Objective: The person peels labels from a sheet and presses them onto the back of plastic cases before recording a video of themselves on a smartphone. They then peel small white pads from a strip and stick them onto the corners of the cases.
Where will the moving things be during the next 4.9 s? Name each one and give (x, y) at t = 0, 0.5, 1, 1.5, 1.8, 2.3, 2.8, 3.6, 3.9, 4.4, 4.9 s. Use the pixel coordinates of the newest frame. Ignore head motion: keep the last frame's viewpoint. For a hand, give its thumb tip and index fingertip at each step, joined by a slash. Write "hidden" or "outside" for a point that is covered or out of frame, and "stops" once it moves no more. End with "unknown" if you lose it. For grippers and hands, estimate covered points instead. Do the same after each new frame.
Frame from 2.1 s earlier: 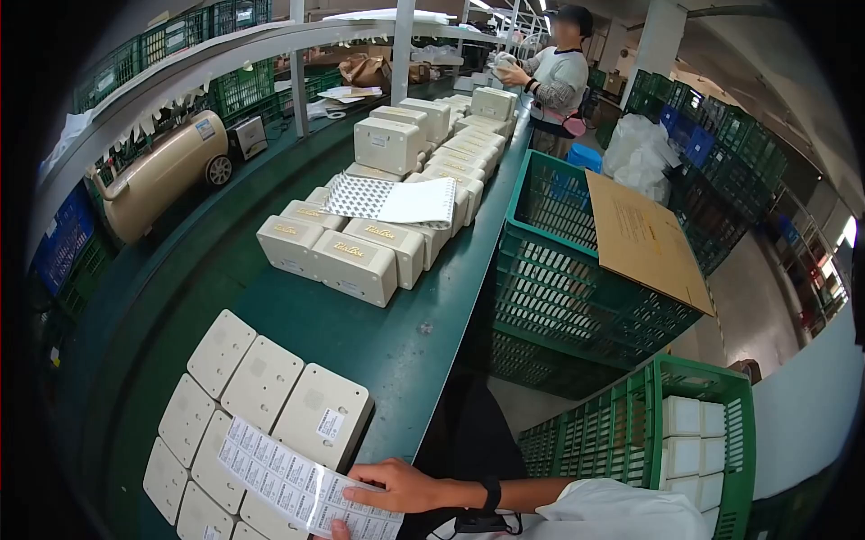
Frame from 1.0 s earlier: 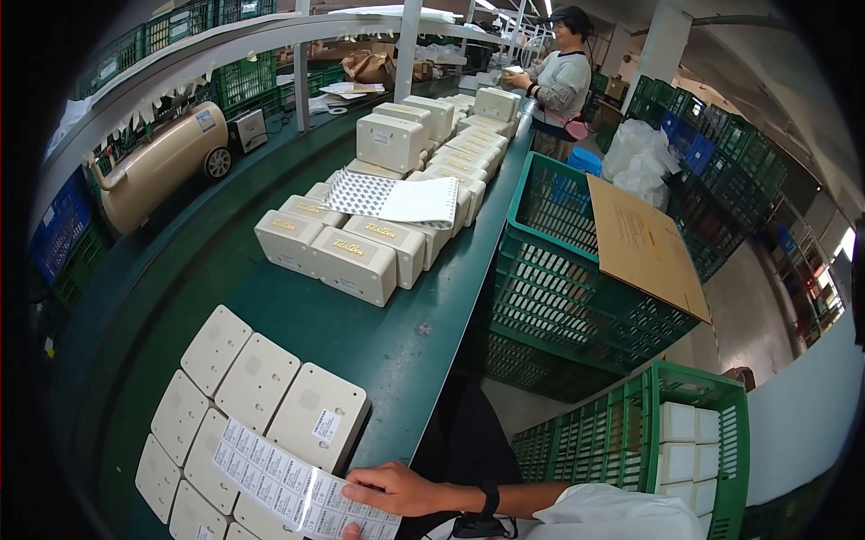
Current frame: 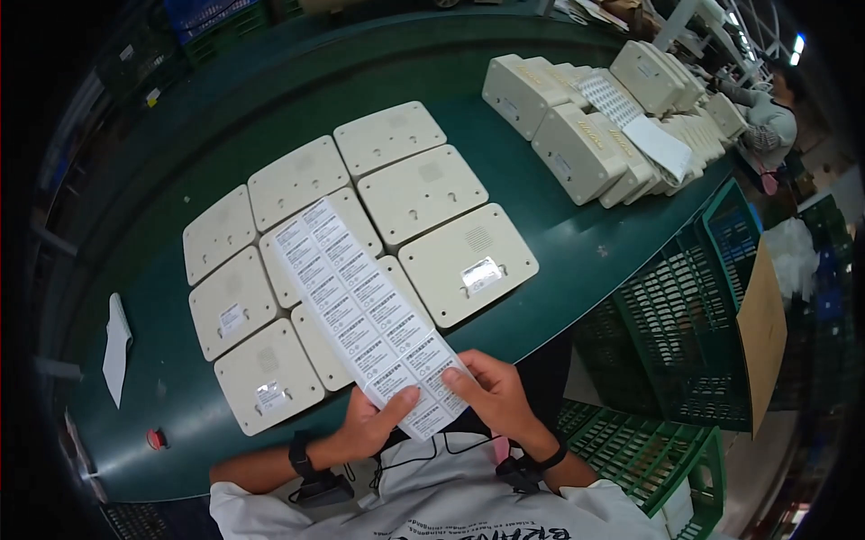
sheet of printed labels: (368, 321) (360, 328) (363, 318) (364, 318) (368, 316) (350, 339) (300, 427) (211, 433) (175, 351) (186, 335) (193, 340)
small printed label: hidden hidden (412, 349) (407, 336) (410, 338) (400, 360) (354, 431) (368, 386) (347, 258) (333, 236) (332, 251)
left hand: (408, 390)/(421, 372) (403, 394)/(413, 366) (388, 380)/(397, 344) (394, 385)/(403, 347) (396, 389)/(408, 351) (380, 398)/(400, 364) (351, 473)/(355, 433) (197, 459)/(186, 427) (166, 353)/(169, 334) (169, 340)/(176, 327) (173, 346)/(181, 331)
right hand: (448, 377)/(437, 371) (447, 382)/(436, 373) (455, 359)/(451, 342) (439, 356)/(440, 333) (440, 353)/(444, 331) (435, 366)/(434, 352) (385, 428)/(377, 429) (377, 368)/(382, 348) (355, 242)/(359, 232) (341, 232)/(338, 226) (337, 243)/(338, 238)

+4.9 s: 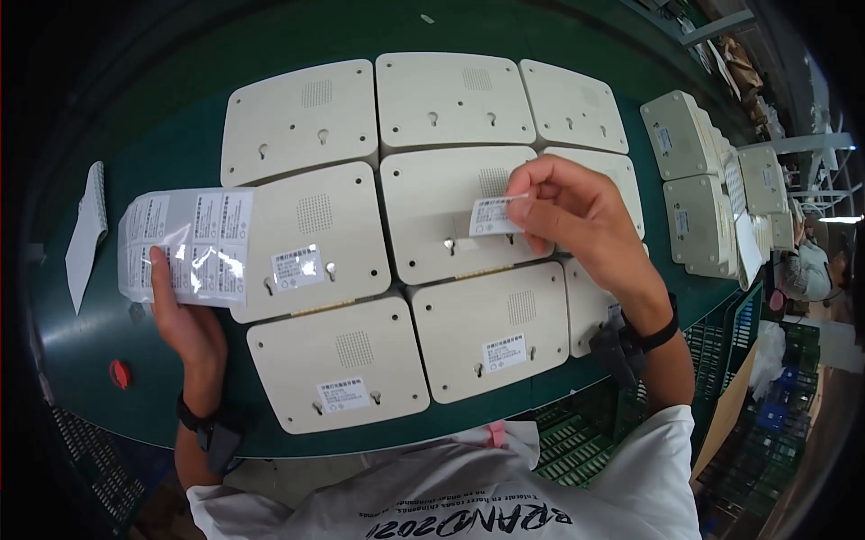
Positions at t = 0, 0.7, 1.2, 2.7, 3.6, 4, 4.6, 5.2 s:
sheet of printed labels: (186, 246) (185, 274) (184, 277) hidden (186, 245) (260, 230) (515, 218) (503, 228)
small printed label: (497, 216) (487, 232) (486, 238) (483, 239) (484, 228) hidden hidden hidden
left hand: (156, 254)/(170, 227) (149, 281)/(168, 248) (145, 283)/(167, 249) unknown
right hand: (516, 213)/(510, 203) (501, 230)/(498, 182) (500, 241)/(500, 193) (495, 241)/(490, 196) (509, 210)/(512, 183) (509, 210)/(510, 182) (560, 271)/(544, 233) (584, 278)/(618, 251)

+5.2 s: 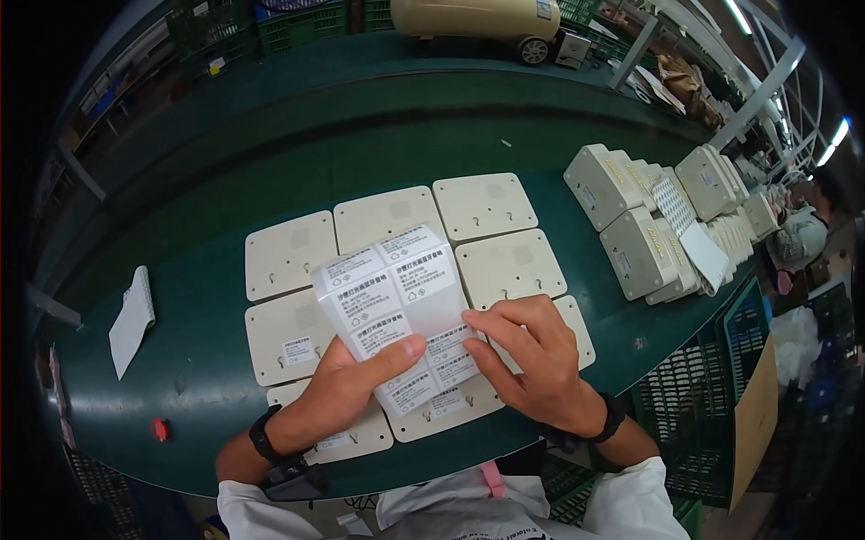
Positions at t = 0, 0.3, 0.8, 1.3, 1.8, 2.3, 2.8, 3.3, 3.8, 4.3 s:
sheet of printed labels: (399, 317) (401, 317) (342, 285) (305, 272) (319, 262) (333, 273) (311, 273) (309, 273) (302, 283) (298, 287)
small printed label: (451, 347) (451, 346) (536, 253) (605, 170) (528, 314) (542, 311) (515, 283) (517, 262) (518, 288) (518, 290)
small printed label: (458, 371) (458, 368) (399, 334) hidden hidden hidden hidden (350, 325) (346, 341) (341, 346)
left hand: (414, 343)/(425, 307) (411, 338)/(424, 309) (329, 281)/(348, 258) (284, 265)/(291, 247) (312, 278)/(314, 278) (320, 278)/(313, 271) (297, 262)/(297, 257) (295, 268)/(301, 260) (286, 280)/(290, 269) (279, 283)/(283, 272)
right hand: (477, 341)/(479, 315) (481, 341)/(481, 326) (548, 332)/(556, 327) (605, 200)/(604, 189) (553, 315)/(551, 306) (562, 311)/(557, 300) (537, 280)/(531, 273) (528, 257)/(523, 240) (527, 280)/(525, 253) (525, 284)/(525, 256)

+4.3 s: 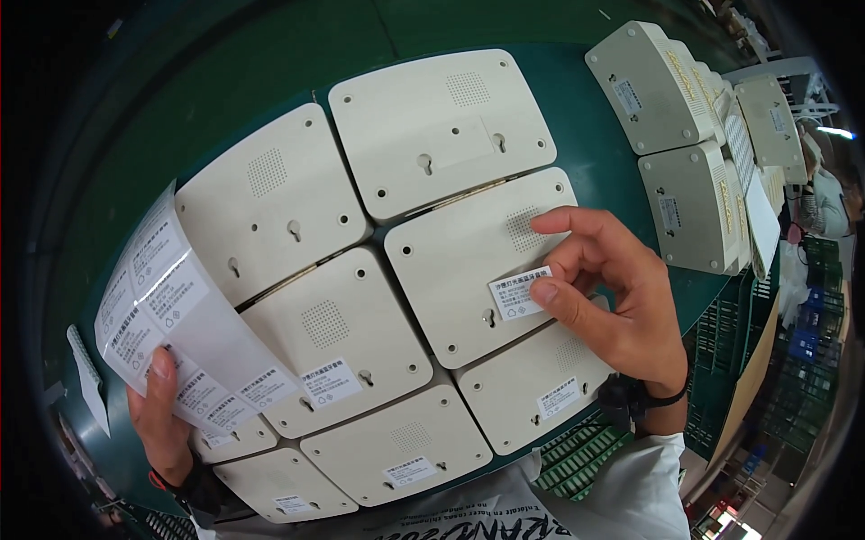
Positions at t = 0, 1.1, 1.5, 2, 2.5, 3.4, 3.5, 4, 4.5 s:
sheet of printed labels: (186, 328) (185, 327) (188, 317) (192, 299) (192, 320) (493, 365) (533, 359) (573, 323) (499, 415)
small printed label: (268, 387) (269, 384) (269, 377) (255, 344) (309, 364) (548, 409) (564, 412) (530, 415) (484, 468)
left hand: (158, 354)/(165, 308) (158, 351)/(166, 307) (166, 343)/(171, 299) (165, 304)/(176, 268) (160, 354)/(170, 298) (535, 404)/(511, 253) (572, 400)/(547, 266) (593, 378)/(580, 285) (483, 421)/(482, 307)
right hand: (538, 294)/(538, 228) (535, 295)/(532, 235) (529, 296)/(525, 239) (518, 271)/(521, 216) (515, 264)/(532, 208) (548, 268)/(556, 228) (586, 276)/(577, 243) (607, 386)/(607, 328) (585, 435)/(614, 427)

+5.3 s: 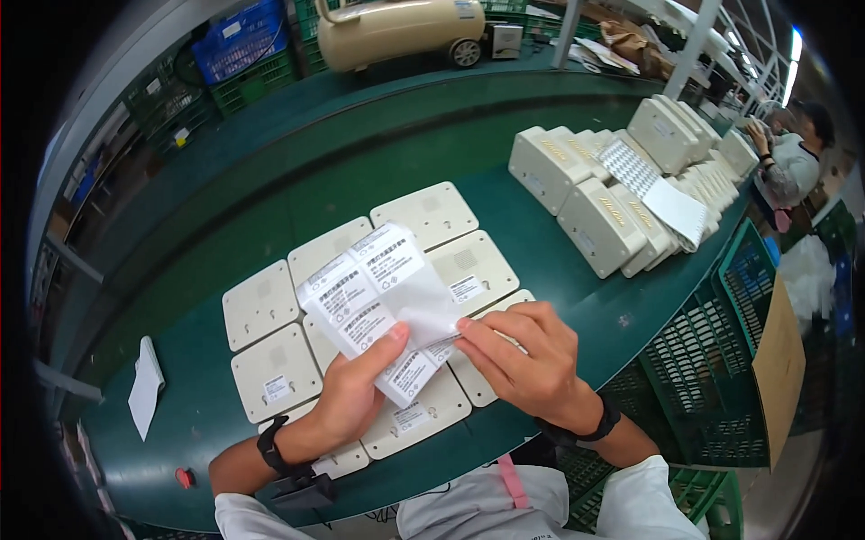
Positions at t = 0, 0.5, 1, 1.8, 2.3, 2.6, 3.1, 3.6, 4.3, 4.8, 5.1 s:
sheet of printed labels: (383, 310) (374, 302) (366, 300) (267, 279) (265, 290) (265, 290) (266, 289) (268, 283) stops
small printed label: (441, 350) (432, 338) (420, 337) (424, 220) stops
left hand: (396, 326)/(414, 303) (393, 324)/(408, 298) (383, 318)/(406, 301) (272, 284)/(281, 277) (265, 295)/(272, 294) (265, 294)/(270, 294) (272, 298)/(270, 291) (270, 288)/(276, 287) stops
right hand: (472, 341)/(470, 325) (467, 334)/(459, 319) (473, 336)/(455, 327) (439, 221)/(439, 213) (438, 226)/(436, 207) stops

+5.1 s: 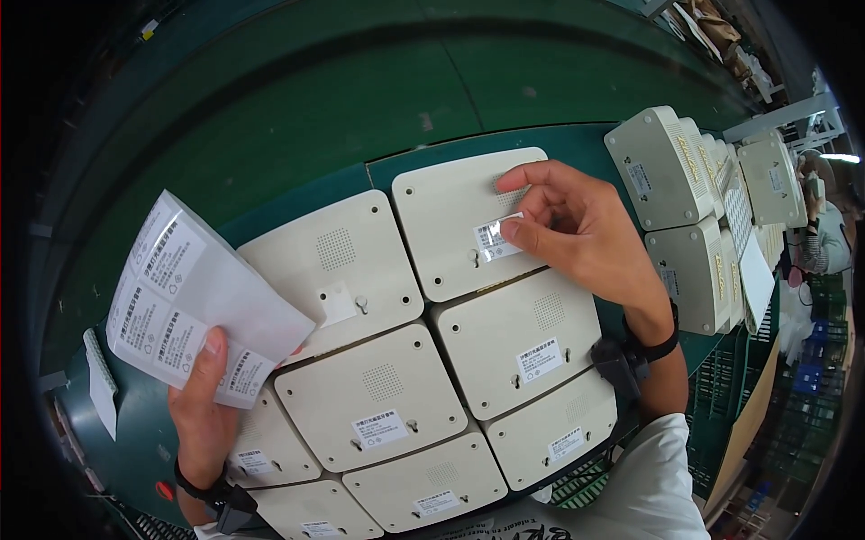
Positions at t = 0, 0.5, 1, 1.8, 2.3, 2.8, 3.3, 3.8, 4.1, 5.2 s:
sheet of printed labels: (201, 302) (200, 303) (201, 303) (207, 316) (229, 403) (264, 429) (251, 445) (257, 527) outside (131, 450)
right hand: (509, 233)/(502, 193) (507, 233)/(500, 193) (506, 235)/(498, 193) (530, 195)/(543, 178) (338, 476)/(300, 460) (330, 433)/(292, 427) (292, 472)/(274, 479) outside outside (198, 518)/(186, 533)

